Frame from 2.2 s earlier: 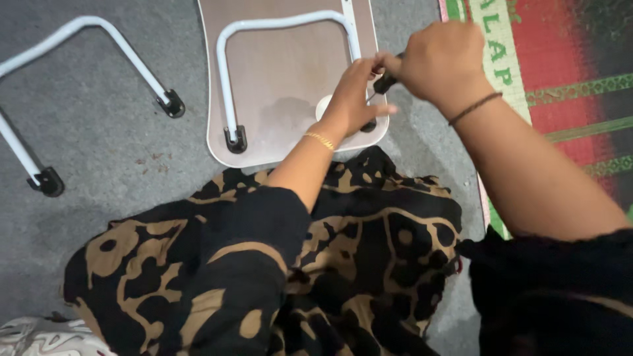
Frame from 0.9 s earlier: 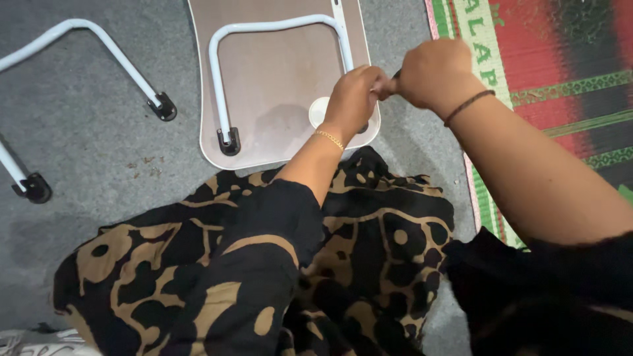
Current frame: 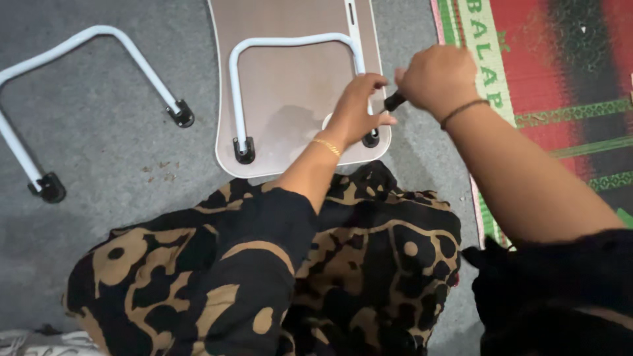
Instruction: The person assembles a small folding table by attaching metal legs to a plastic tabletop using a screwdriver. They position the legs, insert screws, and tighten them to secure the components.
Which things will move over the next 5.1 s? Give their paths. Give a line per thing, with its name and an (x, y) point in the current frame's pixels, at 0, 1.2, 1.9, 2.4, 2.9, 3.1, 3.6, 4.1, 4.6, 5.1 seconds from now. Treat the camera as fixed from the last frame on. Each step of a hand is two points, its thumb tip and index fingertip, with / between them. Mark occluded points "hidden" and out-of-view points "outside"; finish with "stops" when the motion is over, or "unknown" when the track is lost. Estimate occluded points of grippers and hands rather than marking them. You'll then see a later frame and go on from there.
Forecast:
screwdriver with black and green handle: (394, 101) (390, 100) (382, 105) (385, 108) (399, 97) (396, 103) (387, 105) (399, 103) (388, 116) (397, 106)
left hand: (396, 119)/(387, 80) (179, 160)/(175, 158) (351, 167)/(349, 158) (370, 158)/(380, 131) (375, 155)/(387, 134) (377, 153)/(387, 134) (375, 153)/(386, 132) (378, 154)/(385, 135) (376, 157)/(384, 139) (382, 163)/(388, 140)
right hand: (395, 73)/(423, 79) (407, 102)/(405, 79) (395, 103)/(389, 82) (404, 110)/(411, 109) (403, 95)/(422, 97) (392, 105)/(416, 88) (403, 109)/(403, 101) (400, 103)/(416, 106) (403, 115)/(404, 111) (405, 106)/(425, 105)

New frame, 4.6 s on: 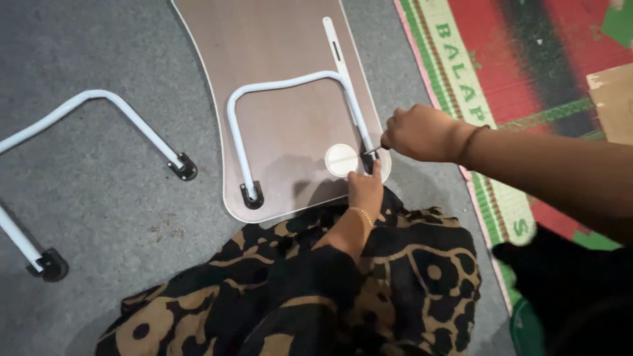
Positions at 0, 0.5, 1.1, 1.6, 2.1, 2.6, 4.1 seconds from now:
screwdriver with black and green handle: (385, 144) (390, 131) (394, 136) (398, 131) (420, 122) (459, 189) (454, 173)
left hand: (372, 179)/(376, 160) (379, 184)/(381, 160) (372, 182)/(376, 156) (372, 182)/(377, 160) (360, 183)/(364, 155) (380, 162)/(380, 158) (372, 168)/(376, 168)
right hand: (399, 142)/(399, 137) (398, 131)/(417, 128) (416, 145)/(403, 124) (404, 130)/(431, 132) (428, 124)/(468, 118) (472, 199)/(482, 195) (462, 183)/(479, 176)

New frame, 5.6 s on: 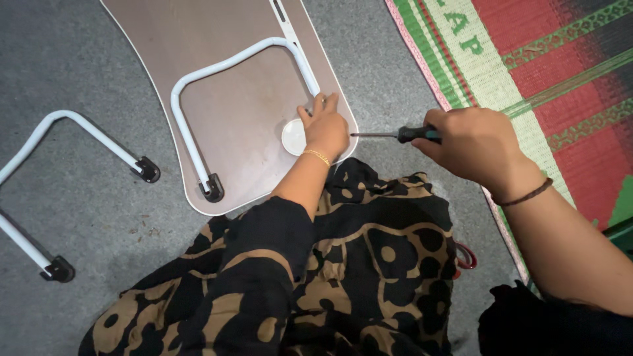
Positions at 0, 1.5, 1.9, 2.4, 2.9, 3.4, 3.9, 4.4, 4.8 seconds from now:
screwdriver with black and green handle: (407, 134) (373, 129) (364, 129) (361, 123) (359, 109) (360, 100) (358, 97) (359, 93) (363, 82)
left hand: (340, 134)/(343, 131) (337, 137)/(341, 138) (339, 138)/(343, 135) (337, 143)/(342, 131) (382, 131)/(367, 93) (378, 124)/(369, 82) (378, 115)/(364, 79) (374, 105)/(363, 83) (372, 108)/(357, 77)
right hand: (414, 144)/(436, 131) (379, 139)/(391, 122) (380, 125)/(383, 123) (372, 115)/(381, 107) (334, 74)/(366, 58) (350, 83)/(384, 76) (343, 82)/(389, 76) (347, 91)/(386, 74) (362, 99)/(391, 73)

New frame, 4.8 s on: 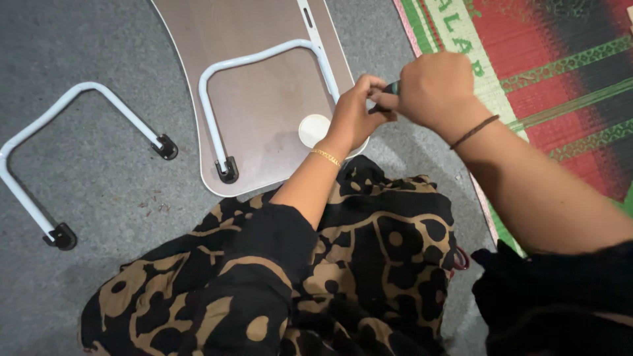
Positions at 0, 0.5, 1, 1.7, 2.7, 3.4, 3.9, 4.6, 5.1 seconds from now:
screwdriver with black and green handle: (386, 93) (387, 103) (387, 96) (389, 103) (388, 108) (378, 120) (377, 116) (370, 125) (378, 123)
left hand: (390, 119)/(379, 88) (390, 121)/(395, 100) (390, 117)/(381, 81) (384, 124)/(384, 87) (384, 126)/(385, 112) (389, 142)/(380, 96) (374, 126)/(377, 114) (328, 162)/(334, 134) (342, 155)/(347, 134)
right hand: (385, 108)/(414, 86) (379, 102)/(410, 94) (372, 112)/(405, 95) (382, 111)/(402, 92) (380, 113)/(400, 101) (373, 105)/(415, 112) (374, 131)/(398, 111) (383, 124)/(385, 124) (374, 123)/(408, 124)

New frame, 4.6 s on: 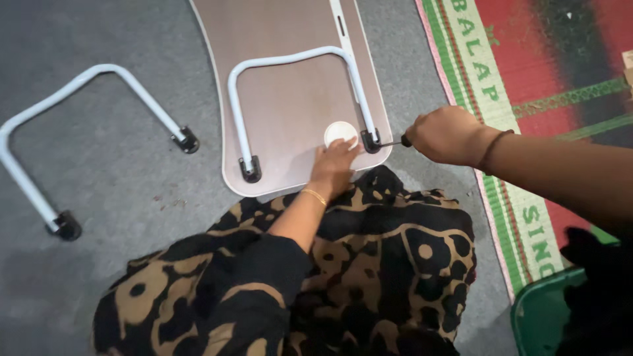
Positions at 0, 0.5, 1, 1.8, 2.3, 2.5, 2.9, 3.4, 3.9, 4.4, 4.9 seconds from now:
screwdriver with black and green handle: (405, 140) (410, 138) (402, 132) (434, 145) (422, 146) (432, 151) (437, 158) (434, 150) (432, 152) (415, 150) (404, 146)
left hand: (351, 172)/(360, 145) (366, 167)/(373, 146) (147, 175)/(144, 175) (210, 163)/(207, 159) (345, 156)/(349, 146) (350, 157)/(351, 145) (362, 160)/(361, 151) (367, 164)/(366, 161) (367, 161)/(362, 160) stops
right hand: (421, 141)/(420, 140) (407, 138)/(440, 142) (417, 136)/(421, 120) (434, 140)/(447, 154) (436, 155)/(440, 137) (450, 163)/(453, 144) (457, 173)/(456, 152) (452, 165)/(452, 145) (446, 165)/(446, 148) (431, 154)/(429, 146) (419, 149)/(419, 135)

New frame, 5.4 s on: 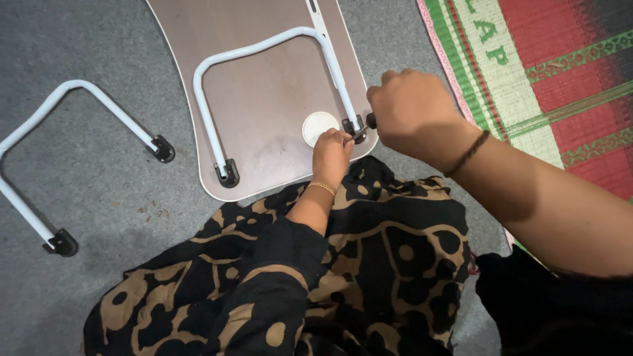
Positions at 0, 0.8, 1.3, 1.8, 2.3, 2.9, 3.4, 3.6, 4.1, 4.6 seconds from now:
screwdriver with black and green handle: (371, 121) (366, 129) (364, 132) (370, 114) (382, 110) (368, 124) (350, 121) (346, 121) (372, 119) (363, 119)
left hand: (351, 143)/(349, 140) (353, 141)/(350, 138) (353, 141)/(351, 139) (353, 142)/(351, 139) (355, 141)/(350, 138) (358, 143)/(352, 127) (367, 126)/(359, 108) (364, 129)/(359, 114) (367, 131)/(373, 113) (374, 127)/(370, 95)
right hand: (379, 117)/(386, 106) (383, 128)/(379, 118) (382, 138)/(377, 126) (378, 101)/(389, 92) (387, 91)/(399, 85) (376, 107)/(391, 104) (356, 109)/(367, 93) (357, 109)/(365, 97) (368, 118)/(387, 101) (359, 106)/(375, 87)

